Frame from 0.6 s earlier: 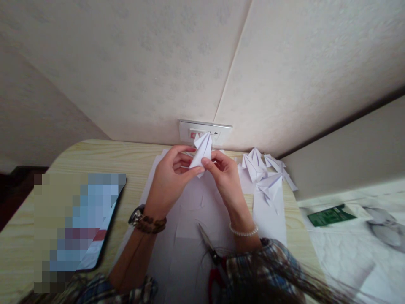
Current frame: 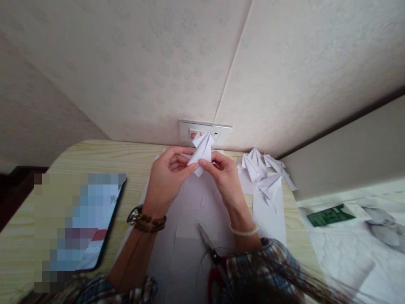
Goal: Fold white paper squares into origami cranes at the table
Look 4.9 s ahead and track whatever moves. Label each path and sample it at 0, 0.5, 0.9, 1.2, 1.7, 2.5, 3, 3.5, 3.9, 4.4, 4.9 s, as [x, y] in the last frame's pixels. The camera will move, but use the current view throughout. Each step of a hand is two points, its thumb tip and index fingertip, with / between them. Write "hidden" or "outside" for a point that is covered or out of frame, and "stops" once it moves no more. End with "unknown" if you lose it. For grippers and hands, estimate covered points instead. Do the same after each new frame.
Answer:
folded white origami paper: [202, 152] [202, 153] [201, 154] [197, 155] [193, 157] [188, 160] [187, 161] [186, 165] [185, 163] [195, 162] [186, 157]
left hand: [204, 164]/[193, 155] [199, 159]/[194, 160] [200, 159]/[194, 158] [198, 159]/[191, 162] [196, 158]/[187, 161] [195, 156]/[190, 155] [195, 157]/[189, 155] [188, 153]/[183, 157] [192, 156]/[186, 155] [203, 162]/[196, 155] [193, 155]/[186, 149]
right hand: [198, 160]/[201, 164] [200, 160]/[203, 165] [199, 160]/[201, 165] [195, 162]/[201, 169] [192, 164]/[199, 172] [189, 168]/[195, 174] [188, 170]/[196, 176] [186, 172]/[194, 178] [187, 170]/[194, 176] [197, 160]/[202, 169] [194, 163]/[198, 169]

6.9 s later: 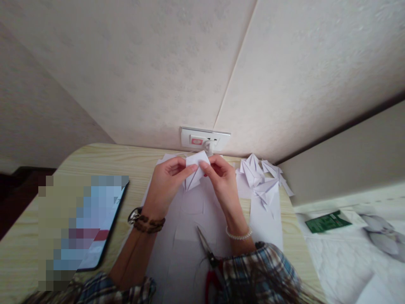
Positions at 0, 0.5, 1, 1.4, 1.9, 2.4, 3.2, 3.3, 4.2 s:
left hand: [200, 166]/[193, 172] [197, 163]/[192, 167] [208, 172]/[204, 164] [206, 171]/[202, 166] [205, 167]/[200, 162] [196, 162]/[192, 167] [197, 163]/[193, 168] [197, 163]/[193, 168] [194, 160]/[188, 164]
right hand: [200, 162]/[201, 168] [198, 164]/[200, 169] [206, 159]/[208, 166] [214, 157]/[209, 167] [205, 162]/[206, 167] [201, 162]/[202, 169] stops

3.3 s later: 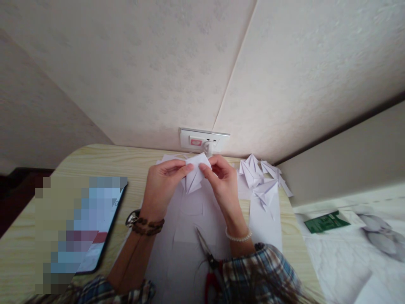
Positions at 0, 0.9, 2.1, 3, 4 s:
folded white origami paper: [196, 171] [196, 172] [196, 164] [184, 166] [193, 161]
left hand: [197, 164]/[192, 169] [193, 161]/[188, 165] [198, 167]/[187, 150] [190, 162]/[176, 149] [198, 169]/[187, 157]
right hand: [200, 164]/[203, 171] [200, 164]/[204, 172] [204, 164]/[208, 170] [190, 175]/[190, 176] [195, 166]/[195, 175]

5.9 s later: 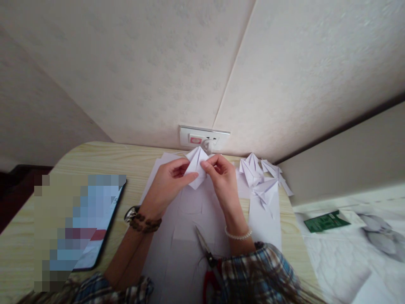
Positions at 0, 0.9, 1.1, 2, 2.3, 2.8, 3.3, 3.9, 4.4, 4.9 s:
folded white origami paper: [197, 166] [194, 161] [191, 157] [197, 154] [199, 157] [198, 157] [196, 158] [194, 159] [190, 161] [190, 160]
left hand: [204, 173]/[201, 167] [200, 168]/[188, 157] [198, 165]/[186, 154] [193, 160]/[188, 161] [200, 167]/[194, 165] [199, 168]/[191, 167] [195, 167]/[189, 168] [195, 164]/[187, 168] [190, 162]/[185, 167] [194, 162]/[188, 164]
right hand: [202, 161]/[206, 168] [197, 163]/[198, 167] [196, 164]/[199, 170] [206, 157]/[205, 173] [209, 158]/[209, 174] [207, 158]/[206, 173] [195, 165]/[198, 171] [192, 167]/[195, 171] [189, 169]/[195, 175] [195, 164]/[197, 170]

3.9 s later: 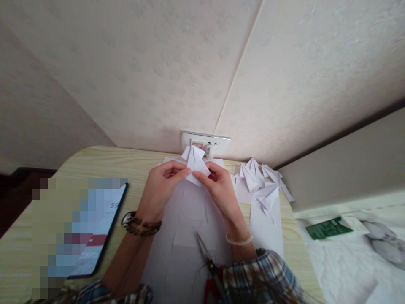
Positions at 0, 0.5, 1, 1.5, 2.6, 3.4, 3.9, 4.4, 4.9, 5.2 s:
folded white origami paper: [196, 164] [192, 166] [191, 165] [192, 167] [198, 169] [200, 180] [200, 182] [184, 164] [187, 159] [187, 158]
left hand: [196, 169]/[189, 172] [192, 167]/[187, 171] [196, 167]/[189, 169] [197, 169]/[191, 170] [203, 177]/[198, 172] [207, 177]/[201, 175] [207, 180]/[199, 179] [188, 161]/[181, 156] [192, 165]/[176, 145] [192, 165]/[189, 157]
right hand: [193, 172]/[196, 176] [191, 174]/[196, 180] [196, 169]/[199, 175] [197, 170]/[202, 179] [204, 166]/[205, 171] [206, 166]/[209, 172] [207, 164]/[209, 160] [197, 172]/[196, 167] stops

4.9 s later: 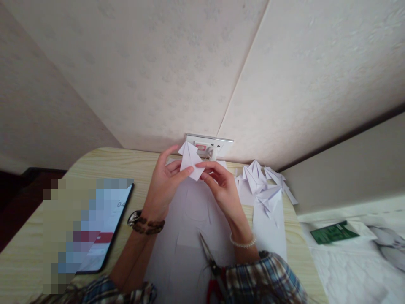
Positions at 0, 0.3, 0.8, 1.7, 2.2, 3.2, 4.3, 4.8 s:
folded white origami paper: [190, 160] [191, 160] [194, 161] [196, 164] [195, 163] [193, 163] [199, 158] [201, 157]
left hand: [196, 167]/[180, 147] [196, 166]/[192, 158] [197, 168]/[195, 159] [193, 162]/[197, 158] [194, 163]/[194, 161] [195, 165]/[196, 161] [196, 169]/[204, 162] [198, 167]/[203, 157]
right hand: [202, 174]/[196, 167] [202, 174]/[197, 168] [204, 172]/[200, 165] [198, 177]/[204, 157] [198, 178]/[198, 173] [197, 179]/[194, 176] [205, 172]/[204, 175] [208, 170]/[207, 170]

